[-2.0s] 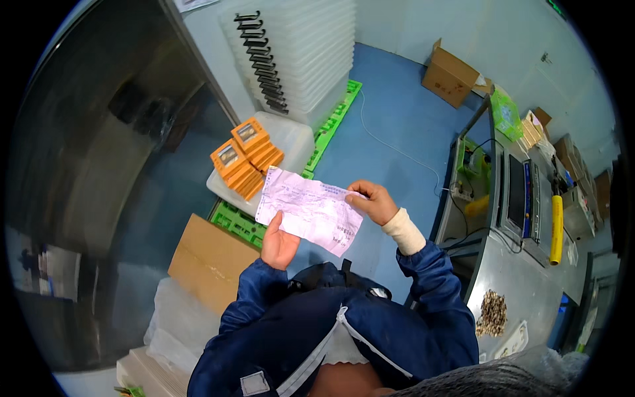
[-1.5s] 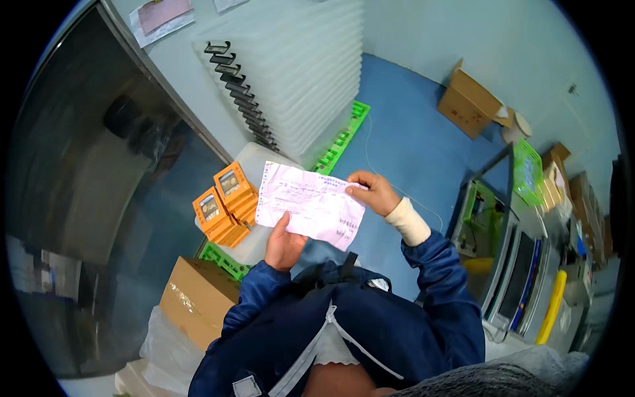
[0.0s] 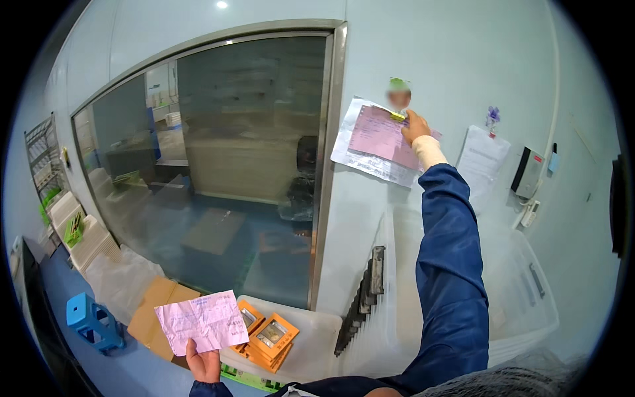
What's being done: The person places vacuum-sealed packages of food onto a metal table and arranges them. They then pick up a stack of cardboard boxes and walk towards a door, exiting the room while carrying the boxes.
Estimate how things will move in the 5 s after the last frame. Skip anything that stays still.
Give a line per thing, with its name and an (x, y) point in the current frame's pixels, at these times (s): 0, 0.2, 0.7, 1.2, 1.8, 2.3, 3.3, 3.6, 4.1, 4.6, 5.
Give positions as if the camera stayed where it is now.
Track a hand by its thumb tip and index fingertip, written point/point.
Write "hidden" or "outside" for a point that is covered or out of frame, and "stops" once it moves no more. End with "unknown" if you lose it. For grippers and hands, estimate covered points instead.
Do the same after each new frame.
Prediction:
crumpled pink paper slip: (201, 323) (197, 326) (196, 325) (222, 300) (310, 268) (332, 231) (305, 284) (303, 298) (354, 332) (335, 344) (340, 347)
bundle of pink and white papers: (379, 141) (365, 130) (364, 120) (356, 154) (430, 221) (335, 306) (343, 337) (386, 307) (388, 339) (380, 344) (384, 349)
yellow binder clip: (398, 117) (392, 114) (395, 103) (386, 123) (494, 198) (362, 268) (342, 302) (376, 260) (355, 286) (357, 301) (361, 309)
left hand: (189, 338)/(194, 325) (186, 344)/(190, 331) (185, 342)/(191, 328) (204, 314)/(214, 299) (286, 270)/(294, 262) (312, 288)/(331, 282) (286, 270)/(290, 265) (237, 296)/(239, 292) (345, 305)/(348, 297) (343, 322)/(353, 320) (346, 327)/(360, 315)
right hand: (404, 126)/(407, 112) (396, 122)/(400, 117) (399, 112)/(401, 113) (396, 132)/(394, 132) (495, 215)/(489, 208) (381, 274)/(377, 271) (367, 298)/(366, 294) (393, 262)/(395, 263) (378, 292)/(376, 285) (368, 308)/(364, 286) (370, 304)/(363, 296)

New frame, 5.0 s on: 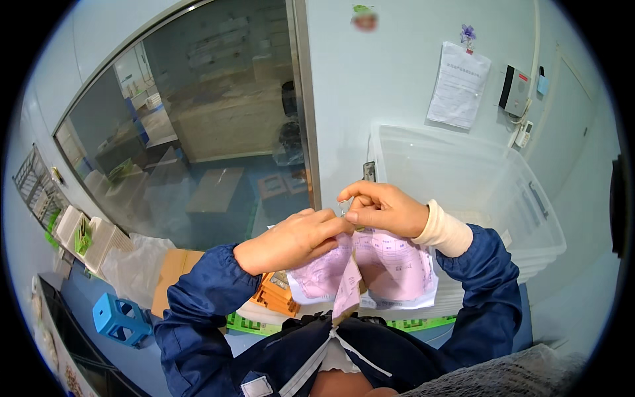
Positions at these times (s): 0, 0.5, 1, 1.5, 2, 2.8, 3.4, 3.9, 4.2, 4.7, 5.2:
crumpled pink paper slip: (331, 268) (337, 274) (332, 270) (340, 263) (346, 261) (352, 266) (382, 220) (371, 133) (372, 65) (355, 62) (363, 58)
bundle of pink and white papers: (382, 270) (384, 274) (369, 277) (322, 289) (324, 280) (330, 284) (351, 210) (354, 133) (370, 96) (351, 90) (347, 72)
yellow binder clip: (347, 224) (353, 234) (339, 229) (349, 216) (350, 211) (354, 224) (359, 195) (395, 101) (380, 41) (368, 42) (362, 37)
left hand: (335, 245)/(346, 230) (338, 253)/(347, 215) (330, 244)/(327, 239) (330, 232)/(324, 228) (336, 231)/(331, 225) (347, 235)/(339, 230) (330, 206)/(332, 197) (308, 203)/(323, 193) (272, 230)/(274, 217) (225, 282)/(221, 275) (278, 278)/(280, 276)
right hand: (352, 216)/(347, 211) (359, 223)/(350, 216) (351, 230)/(351, 218) (364, 234)/(363, 215) (367, 209)/(367, 199) (371, 226)/(371, 213) (396, 193)/(383, 182) (409, 101)/(402, 93) (400, 47)/(400, 44) (383, 48)/(384, 46) (400, 124)/(396, 111)

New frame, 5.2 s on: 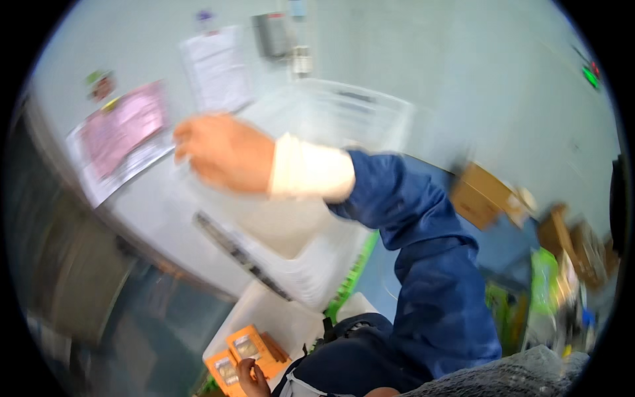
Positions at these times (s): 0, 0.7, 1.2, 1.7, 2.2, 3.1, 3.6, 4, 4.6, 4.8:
pink and yellow receipt: hidden (571, 279) (571, 279) (571, 279) (571, 279) (566, 265) (564, 254) (559, 249) (554, 248) (554, 248)
bunch of vacuum-sealed food packages: hidden (573, 291) (573, 291) (573, 291) (573, 291) (573, 291) (569, 292) (558, 300) (559, 305) (556, 307)
left hand: (254, 364)/(253, 360) (430, 292)/(439, 291) (441, 237)/(446, 240) (467, 184)/(468, 185) (530, 192)/(531, 194) (574, 234)/(573, 237) (572, 295)/(572, 299) (562, 315)/(562, 316) stops
right hand: (205, 161)/(192, 152) (418, 298)/(418, 286) (488, 266)/(488, 262) (538, 250)/(540, 248) (563, 296)/(562, 303) (563, 297)/(565, 294) (561, 280)/(559, 279) (553, 270)/(552, 268) (548, 264)/(546, 263) (548, 265)/(546, 264)

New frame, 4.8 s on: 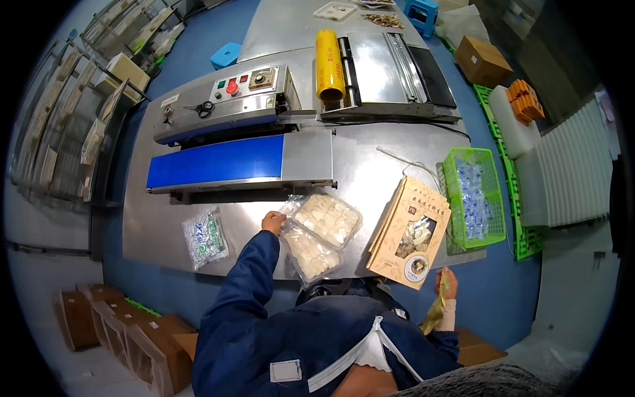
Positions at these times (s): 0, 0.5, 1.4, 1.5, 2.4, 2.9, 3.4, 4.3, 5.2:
pink and yellow receipt: (436, 308) (425, 292) (428, 275) (427, 273) (429, 268) (460, 281) (470, 326) (533, 373) (579, 305)
bunch of vacuum-sealed food packages: (319, 235) (336, 230) (341, 219) (339, 219) (332, 214) (350, 206) (427, 129) (540, 310) (587, 277)
stack of beige windowed cardboard boxes: (410, 233) (410, 233) (410, 234) (406, 233) (398, 230) (429, 238) (399, 264) (545, 337) (603, 252)
left hand: (286, 214)/(283, 214) (309, 212)/(305, 207) (326, 209)/(326, 206) (325, 209)/(325, 206) (321, 212)/(321, 209) (340, 217)/(341, 214) (426, 207)/(428, 203) (544, 295)/(546, 292) (592, 261)/(592, 261)
right hand: (447, 267)/(440, 272) (429, 274)/(424, 273) (430, 253)/(422, 252) (426, 245)/(419, 244) (417, 236)/(414, 228) (451, 238)/(445, 228) (437, 274)/(441, 241) (538, 339)/(550, 329) (592, 292)/(592, 290)

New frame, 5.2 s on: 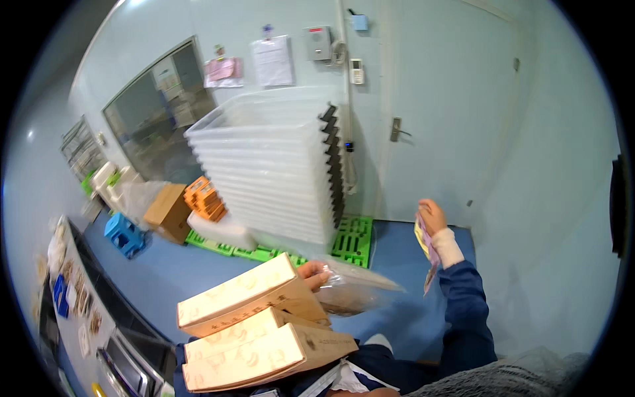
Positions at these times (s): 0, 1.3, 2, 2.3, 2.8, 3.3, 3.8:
pink and yellow receipt: (427, 250) (424, 209) hidden hidden hidden (466, 160) (502, 127)
bunch of vacuum-sealed food packages: (355, 285) (370, 164) (434, 153) (462, 140) (464, 118) (469, 110) (482, 107)
stack of beige windowed cardboard boxes: (260, 326) (319, 179) (389, 149) (419, 128) (431, 105) (446, 95) (466, 94)
pale door with metal handle: (449, 119) (453, 117) (523, 169) (522, 139) (520, 110) hidden hidden
left hand: (327, 275)/(327, 273) (351, 161)/(351, 162) (422, 148)/(424, 149) (455, 134)/(456, 136) (460, 114)/(461, 115) (464, 103)/(465, 104) (480, 103)/(481, 104)
right hand: (419, 205)/(418, 201) (424, 187)/(429, 178) (501, 288)/(503, 295) (486, 251)/(488, 256) (447, 223)/(448, 228) (476, 157)/(479, 160) (515, 124)/(523, 122)

